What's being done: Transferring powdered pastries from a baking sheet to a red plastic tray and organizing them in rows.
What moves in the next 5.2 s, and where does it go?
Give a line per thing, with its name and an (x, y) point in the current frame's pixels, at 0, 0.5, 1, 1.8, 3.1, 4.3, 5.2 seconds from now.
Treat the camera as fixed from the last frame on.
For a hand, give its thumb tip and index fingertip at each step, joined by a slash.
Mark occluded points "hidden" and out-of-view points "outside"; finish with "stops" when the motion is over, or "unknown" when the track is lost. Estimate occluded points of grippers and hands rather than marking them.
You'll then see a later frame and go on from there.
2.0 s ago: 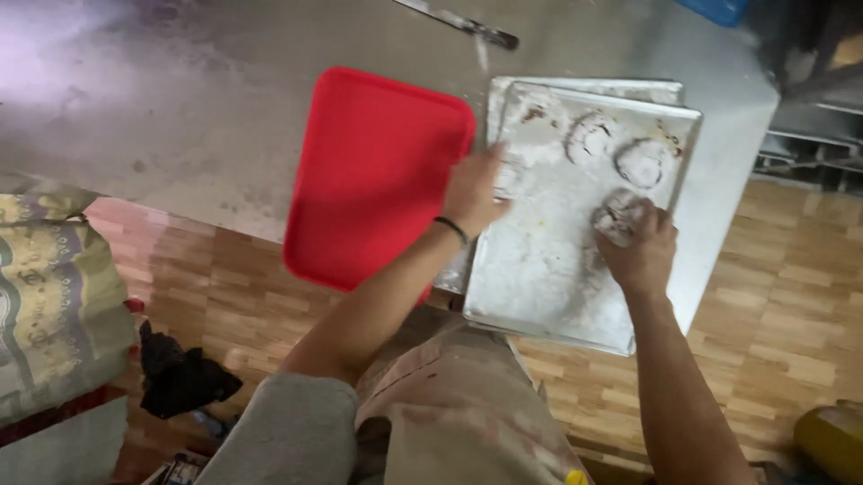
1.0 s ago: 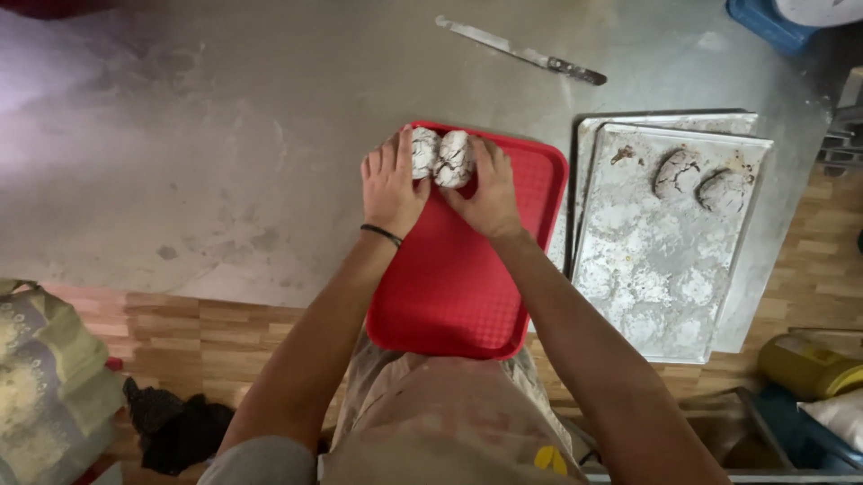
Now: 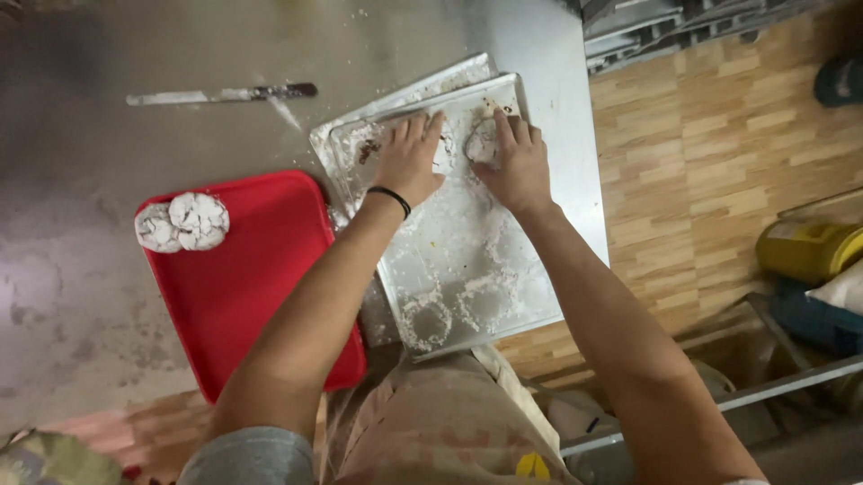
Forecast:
long black-handled knife: (224, 94) (224, 94) (205, 96) (540, 237) (500, 197) (447, 194) (444, 212)
left hand: (440, 180)/(441, 114) (422, 198)/(403, 131) (373, 274)/(351, 232) (383, 214)/(347, 185) (377, 215)/(326, 170) (378, 213)/(331, 168) (427, 154)/(429, 96)
right hand: (478, 169)/(496, 112) (462, 153)/(474, 107) (261, 105)/(249, 72) (553, 282)/(548, 272) (506, 227)/(504, 216) (453, 223)/(457, 214) (480, 164)/(475, 109)

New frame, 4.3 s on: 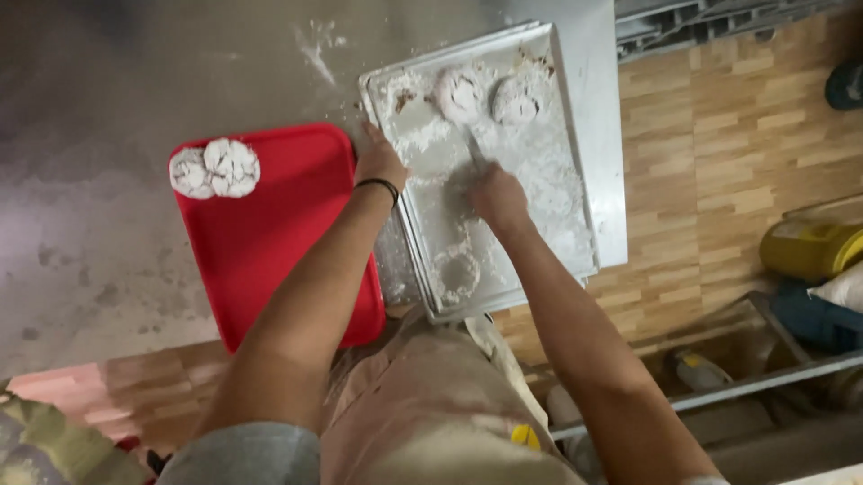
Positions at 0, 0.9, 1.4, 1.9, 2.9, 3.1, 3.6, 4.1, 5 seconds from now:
powdered crinkle pastry: (461, 93) (459, 97) (305, 156) (246, 154) (254, 164) stops
powdered crinkle pastry: (516, 100) (513, 93) (435, 122) (276, 152) (286, 159) stops
long black-handled knife: (477, 158) (472, 177) (472, 177) (472, 177) (472, 177) (465, 181) (485, 206) (609, 304) (460, 247)
sugar-dusted metal baking sheet: (479, 172) (488, 175) (488, 175) (488, 175) (488, 175) (488, 175) (481, 186) (482, 193) (501, 203)
left hand: (406, 175)/(364, 129) (460, 117)/(467, 57) (316, 176)/(292, 123) (268, 182)/(242, 124) (442, 201)/(443, 187) (471, 218)/(446, 188) (424, 216)/(404, 185) (490, 77)/(472, 44) (270, 366)/(234, 363)
right hand: (481, 186)/(484, 180) (511, 129)/(511, 72) (427, 149)/(450, 85) (258, 179)/(282, 127) (448, 219)/(456, 182) (486, 206)/(496, 180) (516, 251)/(513, 240) (576, 323)/(573, 311) (460, 271)/(462, 247)

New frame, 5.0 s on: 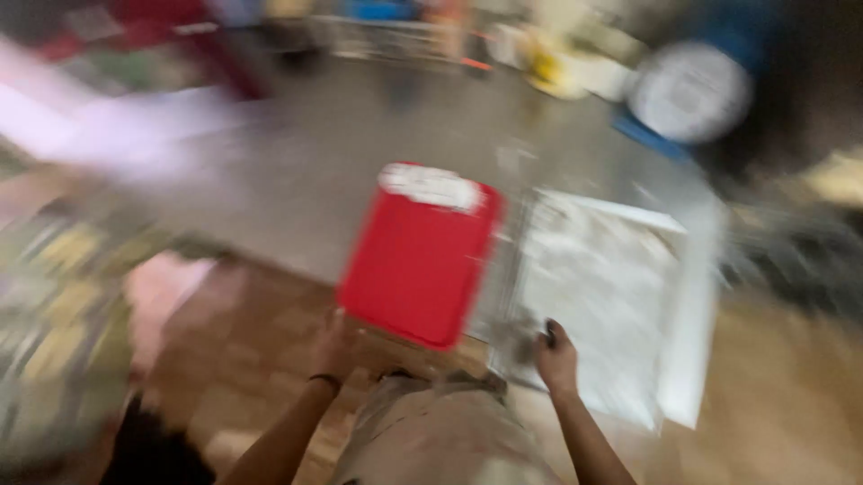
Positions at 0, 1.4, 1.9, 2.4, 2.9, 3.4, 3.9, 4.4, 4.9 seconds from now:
long black-handled knife: (550, 321) hidden hidden hidden hidden (506, 259) stops
left hand: (363, 322)/(341, 305) (171, 346)/(167, 349) (110, 224)/(121, 226) (72, 153)/(77, 143) (64, 157)/(78, 158) (92, 177)/(107, 175) (191, 246)/(204, 239) (306, 273)/(321, 266) (484, 394)/(504, 400)

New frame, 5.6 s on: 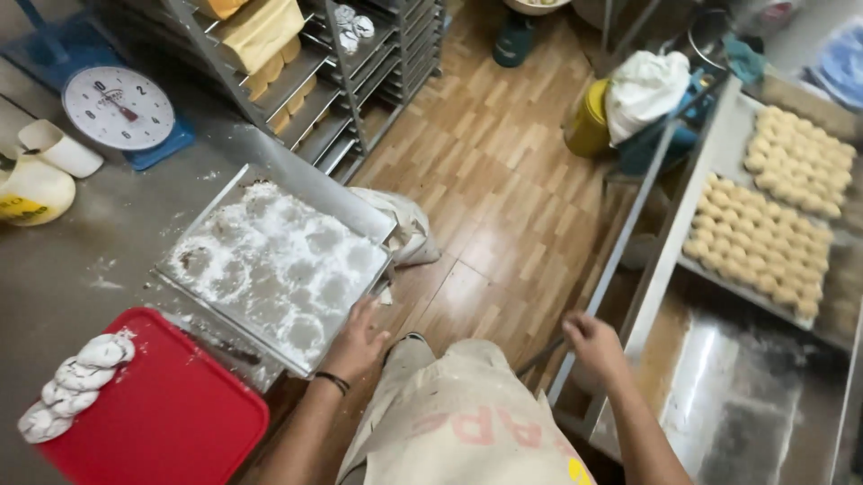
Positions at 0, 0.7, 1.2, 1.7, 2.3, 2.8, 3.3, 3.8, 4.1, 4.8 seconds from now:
sugar-dusted metal baking sheet: (276, 267) (276, 267) (276, 267) (276, 267) (276, 267) (276, 267) (276, 267) (276, 267) (286, 263) (283, 303)
baking sheet with twelve powdered pastries: (351, 30) (351, 30) (351, 30) (351, 30) (364, 33) (388, 47) (472, 67) (501, 33) (453, 46) (294, 219)
left hand: (387, 333)/(380, 299) (427, 141)/(424, 123) (374, 165)/(363, 160) (434, 205)/(425, 212) (422, 159)/(423, 170) (452, 182)/(449, 189) unknown
right hand: (565, 323)/(568, 322) (590, 189)/(587, 188) (511, 118)/(510, 121) (403, 92)/(405, 97) (396, 75)/(399, 78) (449, 96)/(439, 95) (528, 108)/(516, 100) (569, 62)/(541, 49) (527, 61)/(496, 50) (396, 209)/(374, 204)

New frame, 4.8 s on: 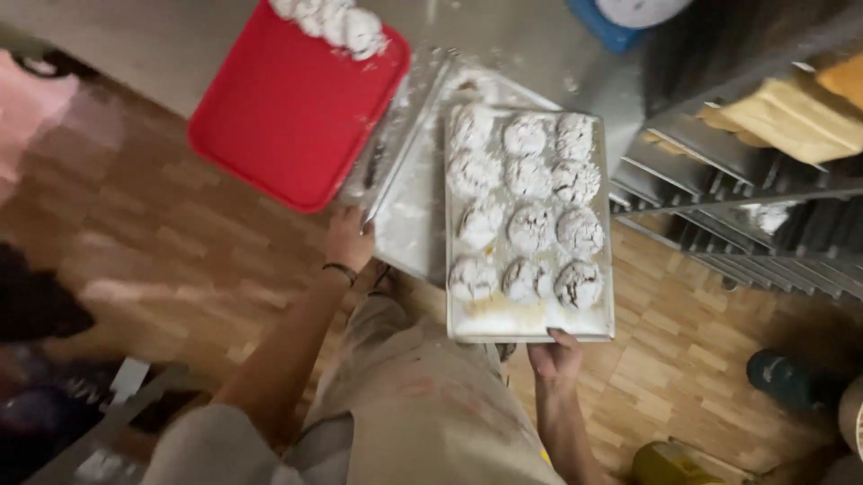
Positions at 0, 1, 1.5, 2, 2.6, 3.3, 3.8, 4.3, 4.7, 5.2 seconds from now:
long black-handled knife: (382, 141) (382, 141) (396, 173) (378, 171) (494, 251) (517, 322) (512, 305) (513, 300) (510, 305) (520, 308)
baking sheet with twelve powdered pastries: (529, 224) (490, 202) stops
left hand: (374, 221)/(365, 216) (398, 176)/(399, 160) (390, 172)/(384, 120) (368, 167)/(380, 169) (397, 265)/(412, 246) (388, 256)/(391, 201) (388, 252)/(392, 197) (386, 250)/(389, 198) stops
right hand: (554, 328)/(556, 291) (469, 354)/(460, 342) (422, 416)/(428, 404) (387, 384)/(397, 374) (444, 267)/(445, 262) (496, 354)/(492, 354) (499, 341)/(494, 343) (503, 331)/(499, 334) (500, 333)/(498, 334) (513, 346)/(509, 348)

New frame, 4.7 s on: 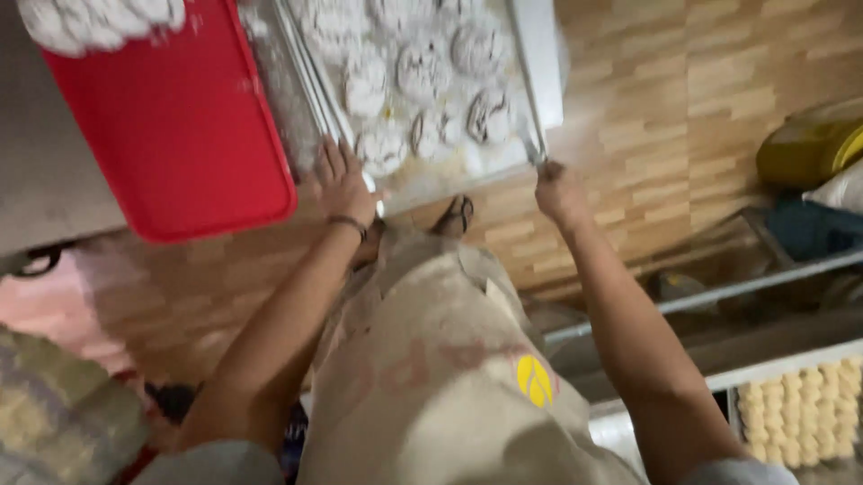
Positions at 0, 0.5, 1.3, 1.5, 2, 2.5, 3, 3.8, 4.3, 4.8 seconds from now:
long black-handled knife: (529, 140) (533, 139) (535, 140) (516, 136) (507, 148) (502, 142) (490, 157) (458, 149) (456, 138) (438, 160)
baking sheet with twelve powdered pastries: (415, 65) (415, 65) (415, 65) (416, 60) (412, 62) (407, 55) (401, 58) (377, 58) (374, 50) (364, 48)
left hand: (381, 189)/(341, 140) (381, 193)/(343, 145) (400, 198)/(377, 169) (447, 198)/(436, 173) (425, 193)/(430, 168) (425, 189)/(430, 166) (428, 184)/(429, 165) (405, 189)/(401, 166) (397, 177)/(393, 178) (396, 184)/(393, 186)
right hand: (544, 167)/(543, 169) (563, 171)/(561, 175) (557, 173)/(552, 166) (537, 166)/(533, 159) (536, 173)/(535, 170) (527, 176)/(524, 174) (508, 182)/(506, 180) (480, 181)/(477, 175) (475, 179)/(478, 176) (462, 190)/(464, 189)

